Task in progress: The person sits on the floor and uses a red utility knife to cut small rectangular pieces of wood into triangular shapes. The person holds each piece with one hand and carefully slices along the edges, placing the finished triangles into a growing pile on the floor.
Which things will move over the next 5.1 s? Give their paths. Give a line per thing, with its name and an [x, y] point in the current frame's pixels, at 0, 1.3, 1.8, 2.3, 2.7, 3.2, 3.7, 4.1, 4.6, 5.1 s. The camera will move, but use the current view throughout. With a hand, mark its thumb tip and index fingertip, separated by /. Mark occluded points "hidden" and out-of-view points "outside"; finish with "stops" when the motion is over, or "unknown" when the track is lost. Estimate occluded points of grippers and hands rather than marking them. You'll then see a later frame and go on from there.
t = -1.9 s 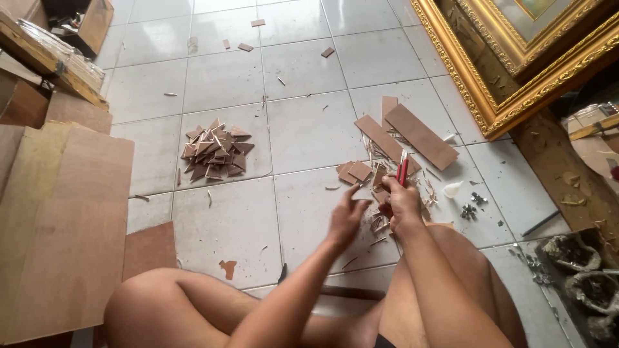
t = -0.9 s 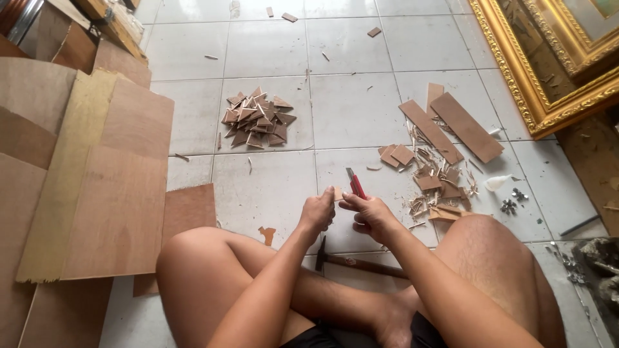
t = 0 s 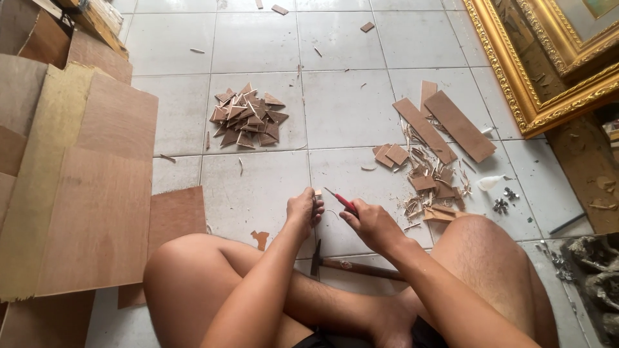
red utility knife: [343, 201] [338, 208] [335, 200] [366, 183] [372, 181] [351, 205] [337, 207] stops
small plywood triangle: [318, 193] [318, 196] [318, 197] [342, 195] [353, 204] [316, 203] stops
left hand: [316, 196]/[318, 200] [313, 196]/[317, 200] [315, 195]/[318, 200] [337, 189]/[334, 208] [353, 209]/[352, 212] [316, 202]/[320, 208] [309, 198]/[318, 203] stops
right hand: [345, 213]/[349, 212] [341, 216]/[347, 220] [337, 206]/[348, 210] [351, 191]/[353, 202] [351, 196]/[358, 194] [343, 206]/[350, 220] [336, 204]/[350, 229] [335, 204]/[350, 229] stops

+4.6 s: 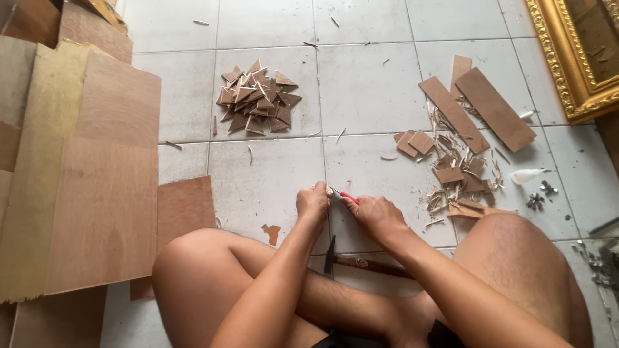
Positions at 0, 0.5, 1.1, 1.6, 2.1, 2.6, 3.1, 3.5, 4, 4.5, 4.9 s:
red utility knife: [347, 197] [350, 202] [365, 190] [354, 149] [422, 140] [436, 141] [407, 140] [373, 171] [363, 150] [420, 154] [392, 155]
small plywood triangle: [328, 191] [329, 192] [334, 187] [329, 158] hidden hidden hidden hidden hidden hidden hidden
small brown plywood piece: [422, 142] [422, 142] [422, 142] [422, 142] [421, 141] [421, 140] [388, 135] [315, 126] [314, 119] [359, 148] [362, 157]
left hand: [323, 188]/[332, 196] [323, 190]/[333, 198] [327, 182]/[337, 196] [307, 179]/[323, 193] [336, 157]/[356, 183] [360, 145]/[363, 140] [387, 132]/[376, 136] [307, 118]/[312, 120] [306, 116]/[307, 112] [353, 149]/[354, 132] [348, 164]/[357, 153]
right hand: [345, 196]/[360, 215] [347, 199]/[361, 221] [354, 190]/[358, 210] [332, 156]/[330, 163] [400, 152]/[400, 154] [418, 153]/[436, 132] [379, 147]/[393, 138] [359, 167]/[356, 154] [357, 140]/[346, 128] [399, 157]/[397, 153] [380, 161]/[382, 162]

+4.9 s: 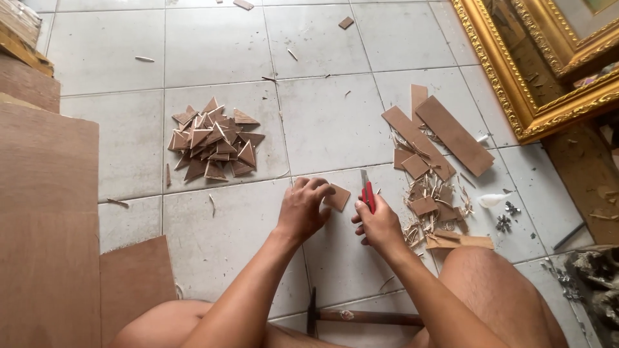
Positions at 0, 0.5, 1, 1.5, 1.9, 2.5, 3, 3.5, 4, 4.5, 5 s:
red utility knife: [368, 194] [343, 193] [342, 194] [350, 210] [353, 231] [356, 192] [351, 191] [343, 193] stops
small brown plywood piece: [337, 197] [338, 192] [339, 191] [341, 193] [339, 194] [330, 181] [334, 187] [339, 189] stops
left hand: [323, 206]/[331, 195] [332, 201]/[333, 202] [334, 201]/[331, 201] [338, 198]/[330, 199] [335, 198]/[329, 200] [320, 181]/[324, 172] [321, 196]/[326, 191] [328, 197]/[332, 198] [332, 196]/[332, 196] stops
right hand: [356, 202]/[358, 201] [345, 202]/[351, 206] [346, 205]/[352, 207] [354, 223]/[360, 226] [358, 244]/[363, 247] [350, 201]/[349, 207] [348, 198]/[350, 201] [344, 203]/[350, 205] [344, 202]/[350, 203] [344, 202]/[351, 203] [343, 205]/[350, 210]

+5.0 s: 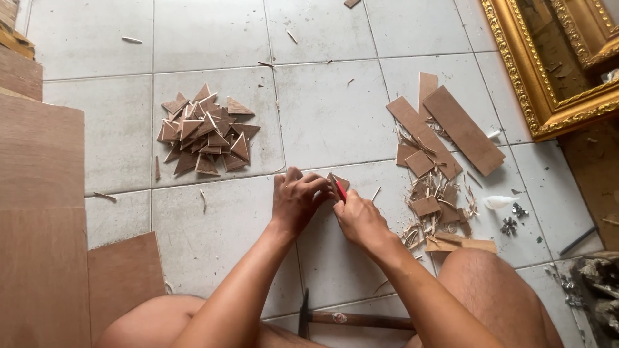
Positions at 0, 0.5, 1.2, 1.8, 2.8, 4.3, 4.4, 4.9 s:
red utility knife: [339, 189] [346, 209] [366, 184] [357, 173] [370, 162] [344, 199] [367, 195] [365, 196]
small brown plywood piece: [338, 185] [336, 186] [337, 191] [335, 183] [337, 179] [318, 179] [323, 182] [342, 188]
small plywood triangle: hidden hidden hidden hidden [343, 178] [370, 178] stops
left hand: [332, 192]/[325, 193] [333, 191]/[324, 193] [327, 195]/[330, 184] [331, 184]/[330, 185] [334, 172]/[336, 176] [317, 181]/[321, 180] [320, 184]/[327, 180] [315, 178]/[320, 182]
right hand: [341, 203]/[348, 208] [349, 225]/[354, 232] [349, 203]/[354, 202] [344, 188]/[348, 188] [348, 176]/[351, 180] [338, 213]/[348, 220] [359, 201]/[358, 212] [348, 204]/[353, 205]

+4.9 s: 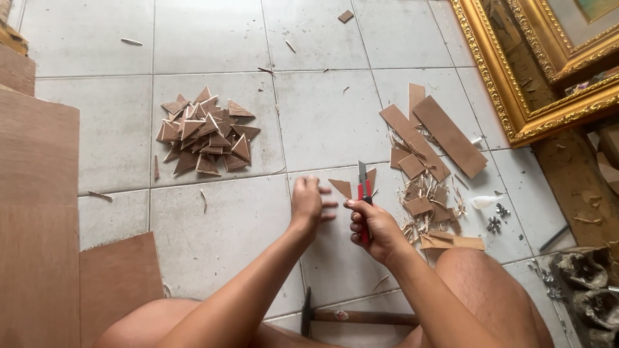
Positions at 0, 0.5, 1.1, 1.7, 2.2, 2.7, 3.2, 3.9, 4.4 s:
red utility knife: [364, 195] [342, 207] [336, 209] [336, 208] [331, 210] [328, 206] [326, 205] [341, 194] [367, 190]
small brown plywood piece: [341, 188] [310, 187] [308, 189] [309, 189] [309, 190] [308, 189] [307, 189] [317, 193] [342, 192]
left hand: [315, 178]/[319, 183] [308, 187]/[315, 195] [306, 190]/[311, 196] [306, 190]/[310, 196] [308, 193]/[313, 199] [304, 190]/[312, 196] [305, 189]/[311, 197] [316, 193]/[320, 202] [351, 198]/[345, 207]
right hand: [348, 203]/[352, 204] [344, 210]/[343, 227] [339, 215]/[343, 224] [341, 214]/[343, 224] [335, 220]/[338, 228] [332, 216]/[339, 223] [330, 214]/[337, 221] [340, 202]/[337, 218] [347, 201]/[351, 206]

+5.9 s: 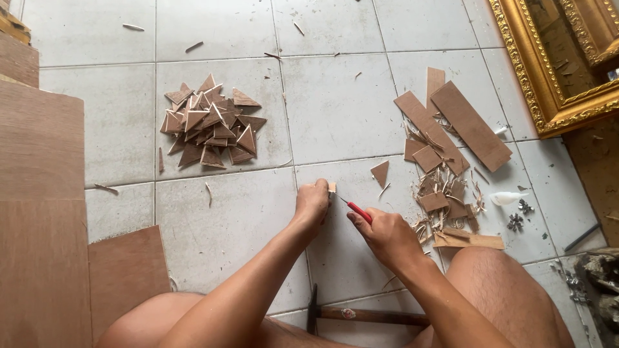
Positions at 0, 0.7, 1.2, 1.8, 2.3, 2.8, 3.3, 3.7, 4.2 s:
red utility knife: [358, 211] [357, 205] [359, 213] [357, 211] [356, 202] [358, 212] [357, 213] [370, 197] [385, 187]
small brown plywood piece: [332, 188] [334, 190] [335, 191] [335, 191] [339, 195] [338, 197] [334, 194] [347, 188] [353, 184]
left hand: [324, 188]/[332, 198] [336, 204]/[337, 208] [328, 191]/[336, 202] [328, 192]/[335, 203] [334, 189]/[337, 202] [331, 193]/[335, 203] [325, 192]/[333, 200] [342, 180]/[340, 199] [348, 174]/[344, 194]
right hand: [352, 212]/[365, 231] [353, 206]/[366, 225] [353, 211]/[367, 234] [349, 212]/[366, 236] [353, 204]/[368, 222] [352, 212]/[365, 232] [352, 211]/[364, 234] [366, 204]/[362, 227] [370, 189]/[364, 200]

